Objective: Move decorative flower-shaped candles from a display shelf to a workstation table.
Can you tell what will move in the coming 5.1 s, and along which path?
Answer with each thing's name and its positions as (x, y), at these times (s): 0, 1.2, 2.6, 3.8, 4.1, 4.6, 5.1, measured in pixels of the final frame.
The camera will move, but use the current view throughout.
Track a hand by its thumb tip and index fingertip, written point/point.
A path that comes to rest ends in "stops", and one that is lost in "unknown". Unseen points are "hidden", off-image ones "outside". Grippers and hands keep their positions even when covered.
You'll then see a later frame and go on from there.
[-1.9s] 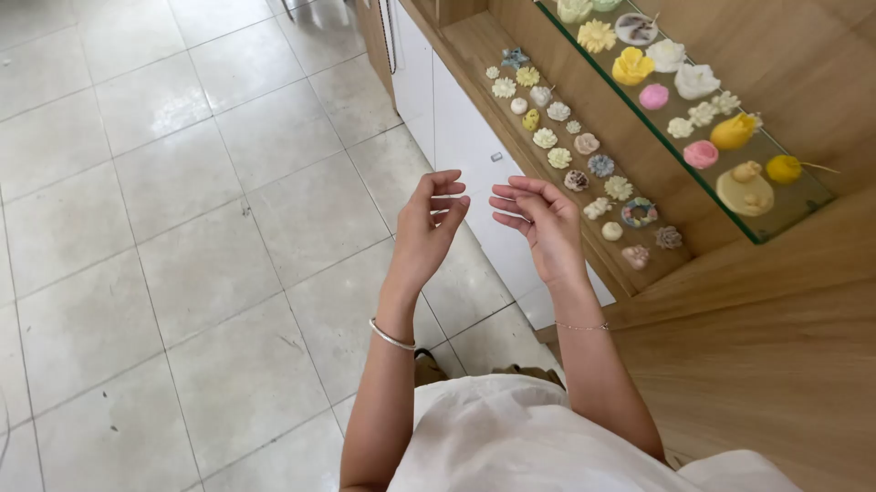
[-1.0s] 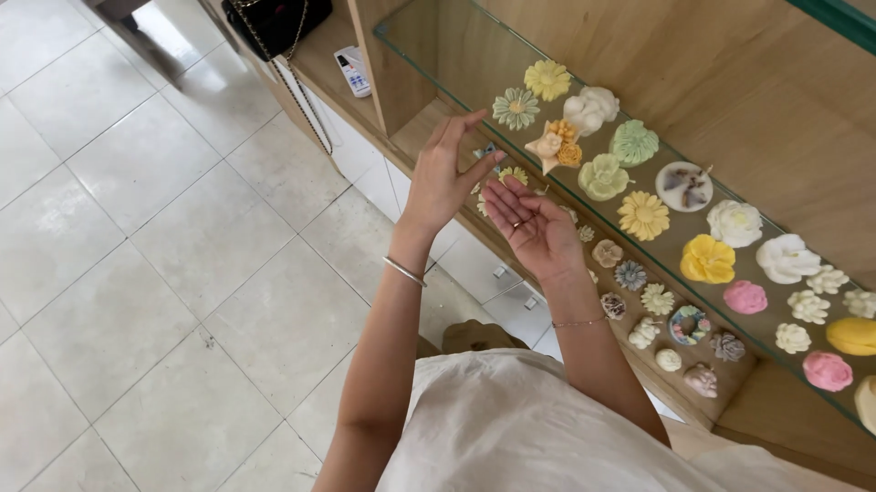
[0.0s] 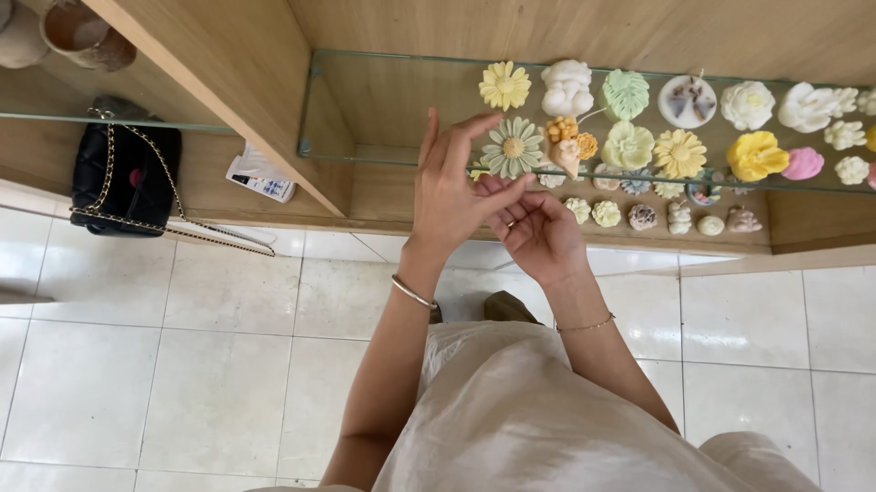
pale green daisy candle: (513, 148) (555, 135) outside outside outside outside outside
left hand: (530, 177)/(493, 122) (528, 135)/(527, 109) outside outside outside outside outside
right hand: (528, 193)/(502, 181) (593, 153)/(577, 114) outside outside outside outside outside

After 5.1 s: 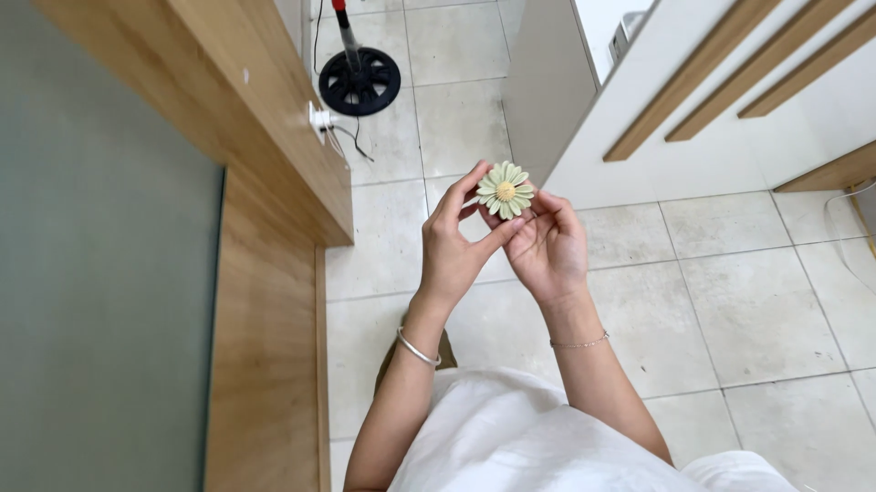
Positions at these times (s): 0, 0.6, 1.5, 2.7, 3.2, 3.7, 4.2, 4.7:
pale green daisy candle: (505, 191) outside outside outside outside outside outside outside
left hand: (519, 221)/(484, 162) outside outside outside outside outside outside outside
right hand: (546, 193)/(519, 177) outside outside outside outside outside outside outside

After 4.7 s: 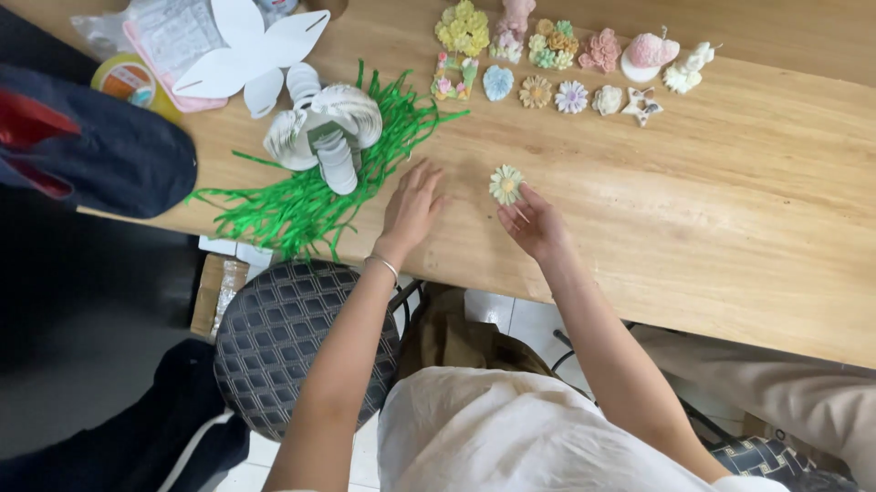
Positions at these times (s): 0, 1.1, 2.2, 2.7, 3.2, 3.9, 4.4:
pale green daisy candle: (506, 184) (447, 133) (453, 120) (453, 120) hidden hidden hidden
bunch of green ribbons: (333, 182) (314, 170) (329, 168) (329, 168) hidden hidden hidden
left hand: (446, 199)/(440, 170) (370, 133)/(369, 116) (362, 370)/(311, 362) outside outside outside outside
right hand: (525, 187)/(519, 186) (461, 135)/(464, 135) (370, 269)/(355, 270) outside outside outside outside

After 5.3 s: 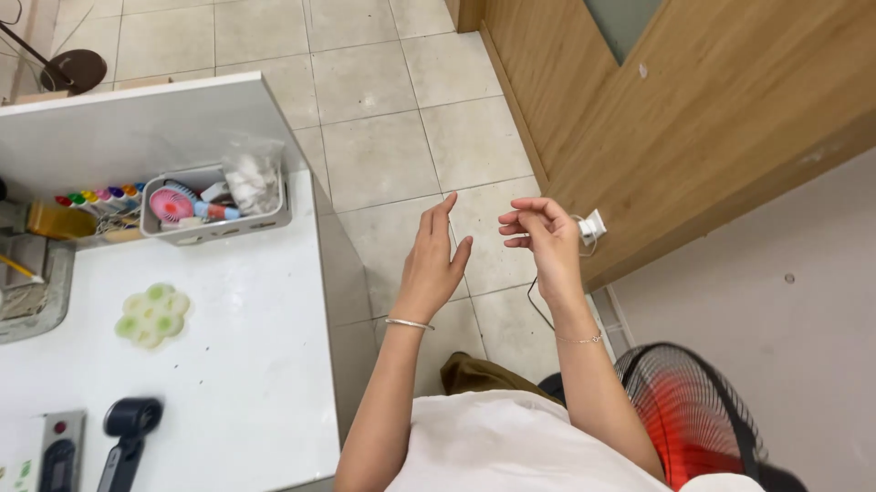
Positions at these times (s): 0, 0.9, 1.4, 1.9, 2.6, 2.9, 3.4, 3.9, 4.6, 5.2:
left hand: (469, 239)/(452, 194) outside outside outside outside outside outside outside outside outside
right hand: (525, 210)/(515, 205) outside outside outside outside outside outside outside outside outside

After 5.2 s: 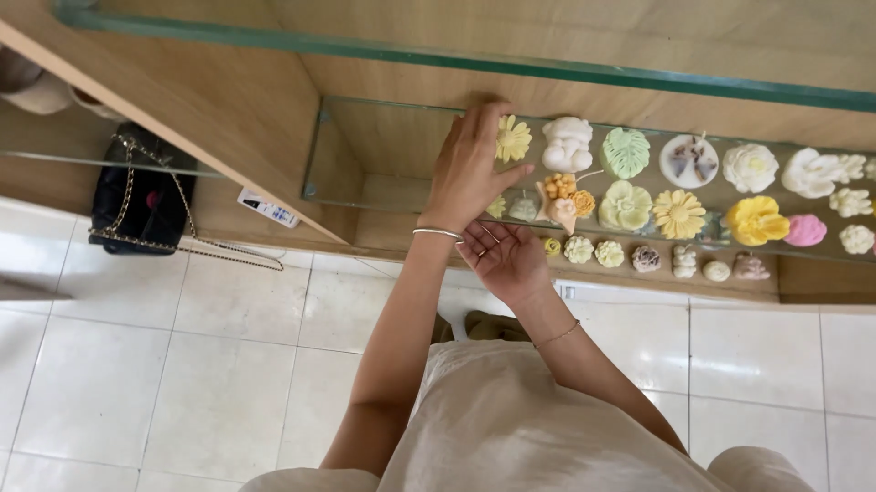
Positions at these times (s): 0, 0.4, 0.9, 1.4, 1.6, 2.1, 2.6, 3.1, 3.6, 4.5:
yellow daisy candle: (511, 138) (507, 138) (512, 227) (594, 323) (656, 374) outside outside outside outside outside
left hand: (528, 168)/(511, 109) (520, 160)/(497, 119) (520, 264)/(499, 205) (584, 354)/(622, 293) (642, 403)/(700, 353) outside outside outside outside outside
right hand: (511, 222)/(479, 218) (501, 223)/(473, 210) (509, 248)/(483, 235) (630, 325)/(613, 276) (699, 387)/(684, 331) outside outside outside outside outside

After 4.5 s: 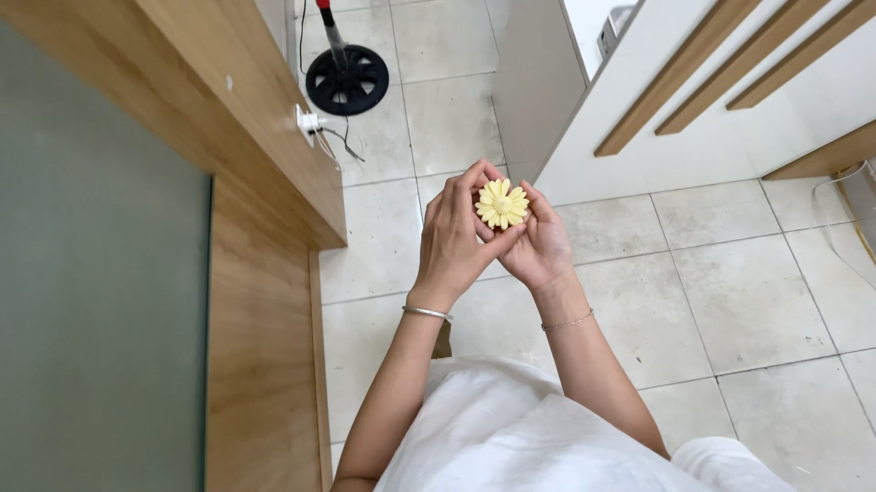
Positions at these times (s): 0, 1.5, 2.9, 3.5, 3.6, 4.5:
yellow daisy candle: (502, 204) outside outside outside outside outside
left hand: (519, 229)/(481, 160) outside outside outside outside outside
right hand: (524, 183)/(485, 166) outside outside outside outside outside

